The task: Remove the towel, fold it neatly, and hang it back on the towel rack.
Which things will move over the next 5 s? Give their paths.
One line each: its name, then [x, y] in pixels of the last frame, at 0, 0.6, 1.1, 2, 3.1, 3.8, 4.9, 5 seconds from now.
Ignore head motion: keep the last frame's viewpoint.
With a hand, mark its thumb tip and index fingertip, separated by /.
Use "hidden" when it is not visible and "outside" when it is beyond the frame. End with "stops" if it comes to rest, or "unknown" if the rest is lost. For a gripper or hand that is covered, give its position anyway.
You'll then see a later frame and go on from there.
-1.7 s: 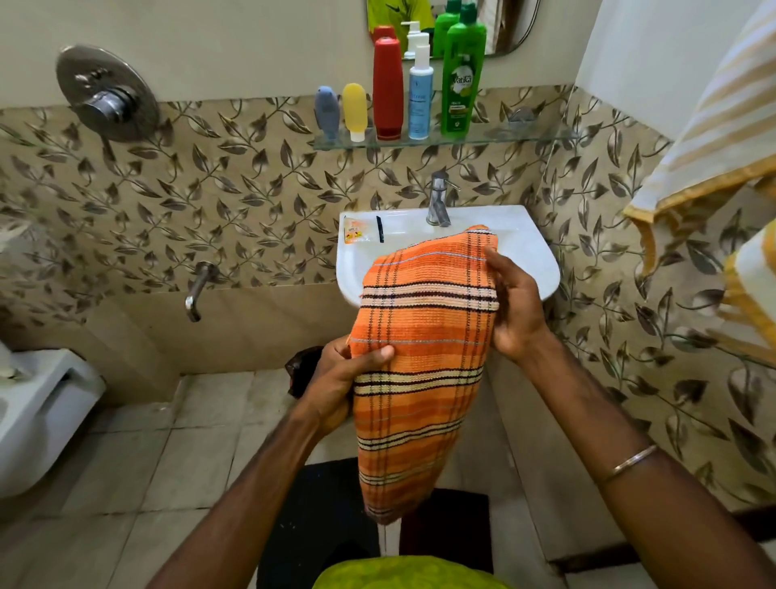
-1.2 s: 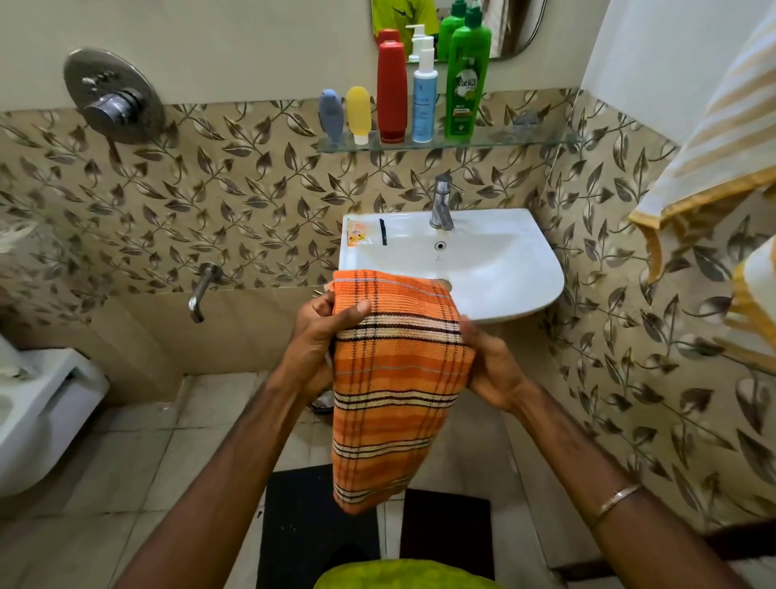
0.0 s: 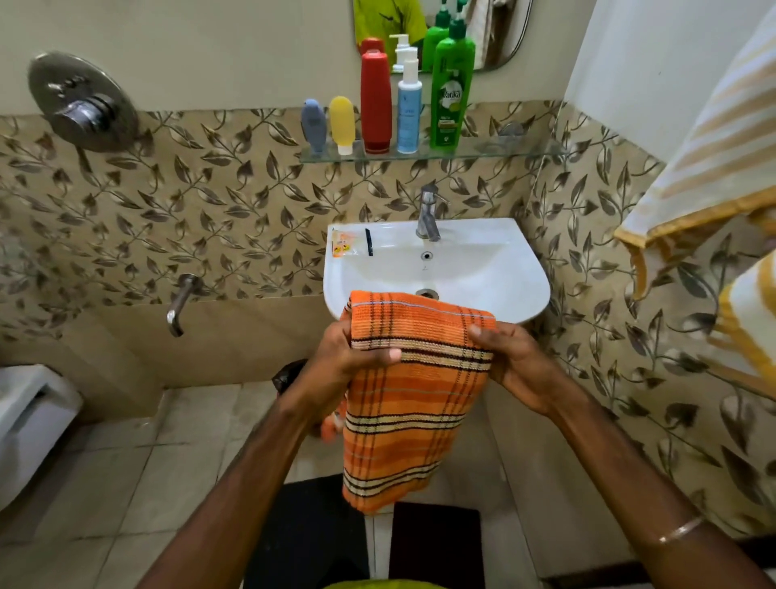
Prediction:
orange plaid towel: [410, 391] [466, 312] [532, 159] outside outside outside outside outside
left hand: [401, 356]/[399, 331] [431, 281]/[432, 245] [478, 127]/[479, 106] outside outside outside outside outside
right hand: [466, 330]/[448, 326] [519, 290]/[525, 231] [614, 146]/[613, 101] outside outside outside outside outside

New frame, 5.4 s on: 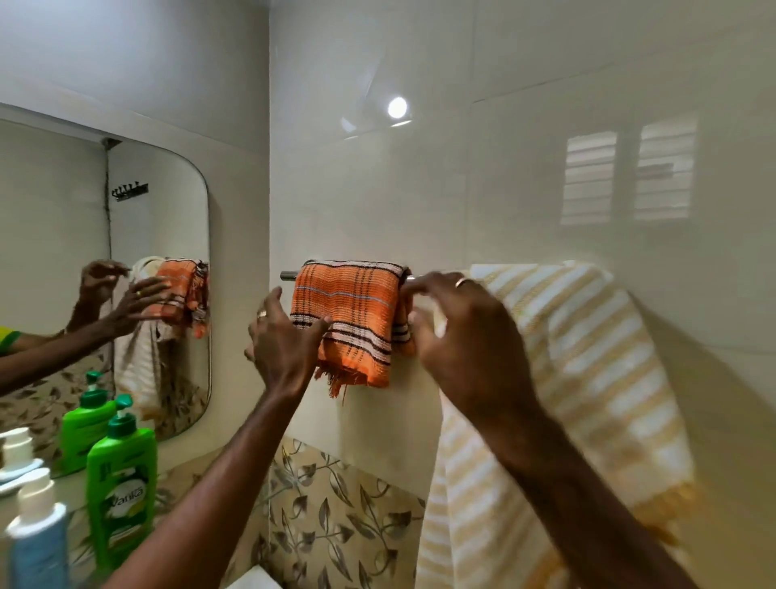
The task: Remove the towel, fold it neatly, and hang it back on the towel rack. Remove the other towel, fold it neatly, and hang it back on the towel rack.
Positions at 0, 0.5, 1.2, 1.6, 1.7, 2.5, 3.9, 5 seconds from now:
yellow and white striped towel: [576, 407] [518, 451] [560, 504] [507, 574] outside outside outside hidden
left hand: [329, 314]/[283, 292] [487, 344]/[459, 320] [578, 332]/[484, 290] [458, 385]/[471, 387] [424, 406]/[446, 409] outside unknown
right hand: [413, 315]/[406, 286] [548, 286]/[522, 268] [622, 422]/[583, 387] outside/[535, 568] outside outside unknown

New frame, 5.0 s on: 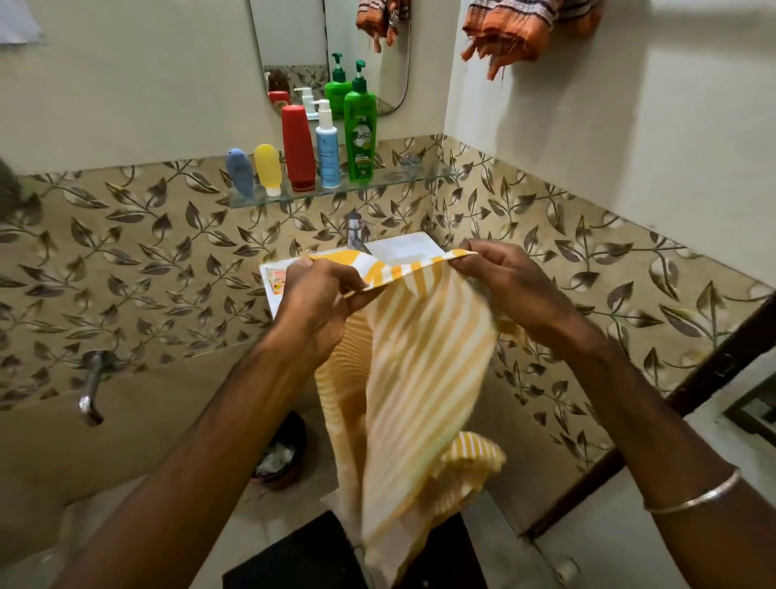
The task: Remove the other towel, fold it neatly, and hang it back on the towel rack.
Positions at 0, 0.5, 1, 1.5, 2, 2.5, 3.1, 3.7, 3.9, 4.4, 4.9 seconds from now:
yellow and white striped towel: [410, 395] [456, 452] [415, 460] [394, 462] [400, 449] [383, 485] [382, 469] [386, 466] [377, 490] [382, 487] [392, 459]
left hand: [368, 290]/[352, 262] [407, 364]/[400, 369] [405, 374]/[407, 368] [406, 393]/[400, 408] [372, 415]/[369, 432] [388, 398]/[392, 403] [369, 420]/[369, 434] [372, 414]/[371, 417] [389, 409]/[390, 405] [385, 422]/[382, 421] [371, 442]/[368, 449]
right hand: [451, 255]/[448, 281] [436, 329]/[433, 319] [438, 347]/[424, 349] [441, 350]/[431, 354] [458, 329]/[447, 339] [392, 404]/[374, 394] [413, 365]/[415, 373] [414, 384]/[404, 380] [389, 410]/[365, 385] [399, 395]/[401, 399] [439, 348]/[440, 352]

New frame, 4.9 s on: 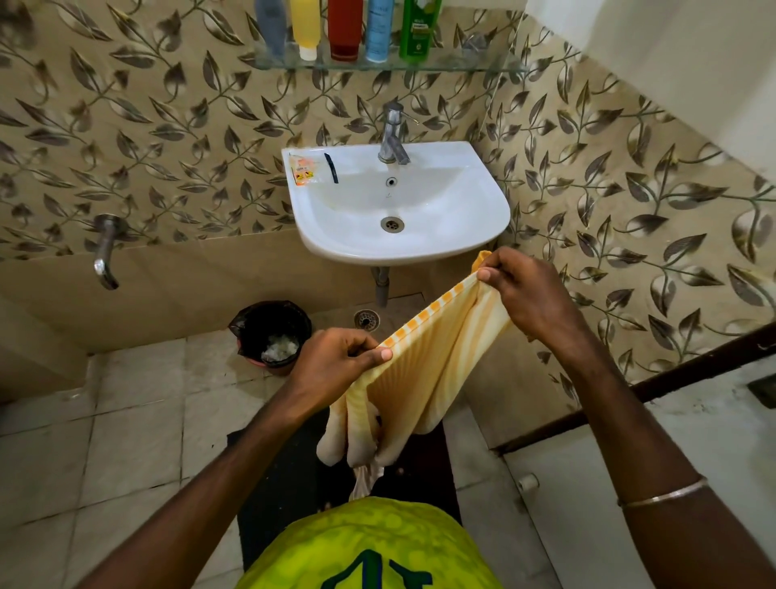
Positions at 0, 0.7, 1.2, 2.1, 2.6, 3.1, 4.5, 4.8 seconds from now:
yellow and white striped towel: [410, 370] [387, 386] [387, 399] [393, 389] [386, 405] [398, 391] [388, 387] [390, 384]
left hand: [391, 351]/[386, 356] [412, 321]/[410, 326] [403, 337]/[401, 333] [404, 322]/[405, 326] [416, 341]/[407, 336] [387, 355]/[384, 357] [388, 342]/[387, 345] [383, 333]/[383, 337]
right hand: [479, 269]/[479, 273] [409, 322]/[391, 293] [413, 320]/[417, 323] [436, 319]/[423, 306] [419, 328]/[422, 329] [458, 297]/[458, 300] [443, 298]/[440, 303] [454, 292]/[448, 295]

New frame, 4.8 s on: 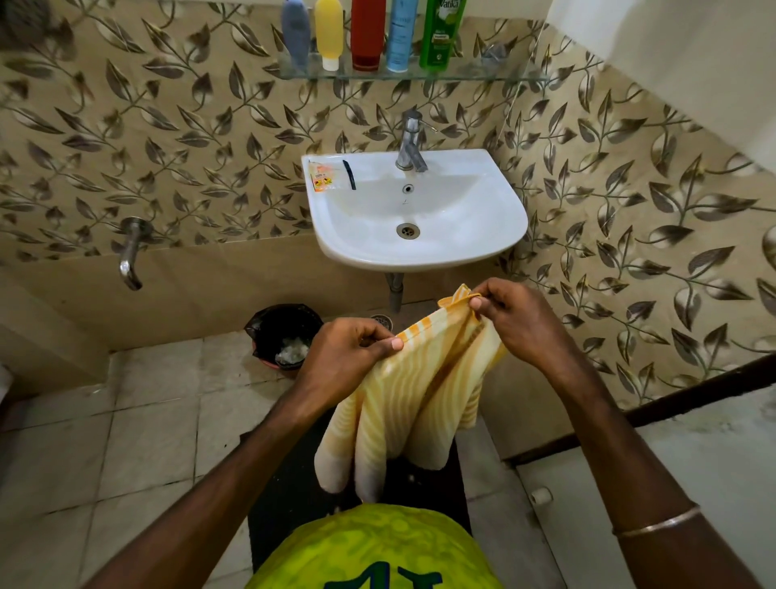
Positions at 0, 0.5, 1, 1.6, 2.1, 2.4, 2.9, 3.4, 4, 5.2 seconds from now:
yellow and white striped towel: [406, 391] [393, 411] [391, 408] [387, 401] [377, 408] [376, 401] [383, 395] [378, 411] [379, 401] [370, 405]
left hand: [400, 340]/[400, 345] [418, 332]/[424, 335] [401, 354]/[397, 354] [403, 332]/[404, 334] [411, 347]/[405, 333] [381, 352]/[380, 347] [383, 334]/[382, 335] [406, 339]/[403, 333] [386, 346]/[388, 346] [387, 343]/[385, 344]
right hand: [471, 301]/[466, 303] [415, 338]/[413, 337] [436, 319]/[440, 321] [420, 333]/[407, 302] [403, 334]/[412, 336] [423, 313]/[427, 315] [435, 309]/[426, 298] [395, 338]/[404, 339] [433, 312]/[434, 314] [421, 321]/[418, 320]

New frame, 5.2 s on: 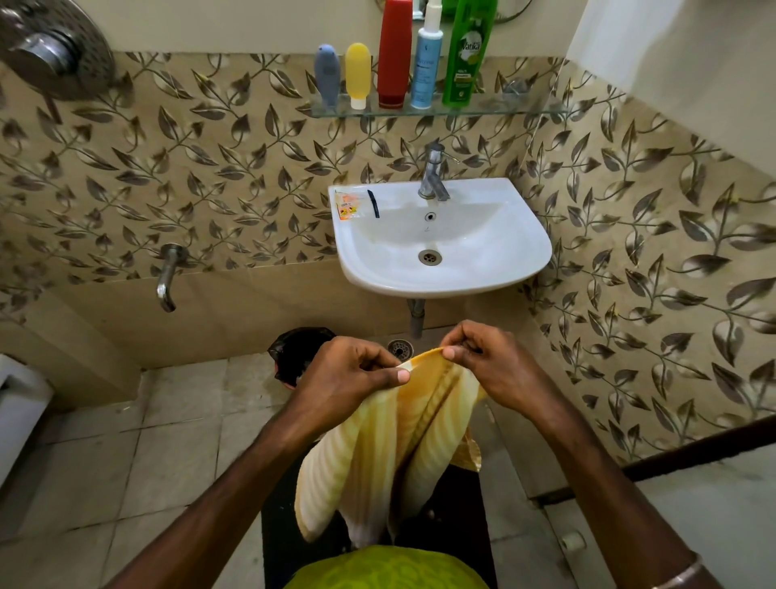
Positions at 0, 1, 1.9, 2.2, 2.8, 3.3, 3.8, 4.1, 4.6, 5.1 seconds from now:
yellow and white striped towel: [390, 435] [396, 429] [405, 432] [400, 435] [405, 432] [401, 431] [397, 430] [392, 444] [396, 453] [391, 438]
left hand: [408, 372]/[407, 373] [408, 374]/[407, 372] [405, 378]/[405, 375] [407, 365]/[406, 365] [394, 374]/[392, 374] [384, 349]/[390, 344] [405, 352]/[412, 328] [411, 356]/[413, 329] [392, 349]/[400, 335] [377, 334]/[395, 316]
right hand: [443, 350]/[440, 349] [453, 348]/[451, 347] [449, 345]/[445, 352] [438, 355]/[426, 335] [439, 353]/[436, 360] [450, 366]/[435, 351] [413, 362]/[419, 361] [403, 353]/[418, 362] [401, 380]/[394, 348] [400, 364]/[398, 356]

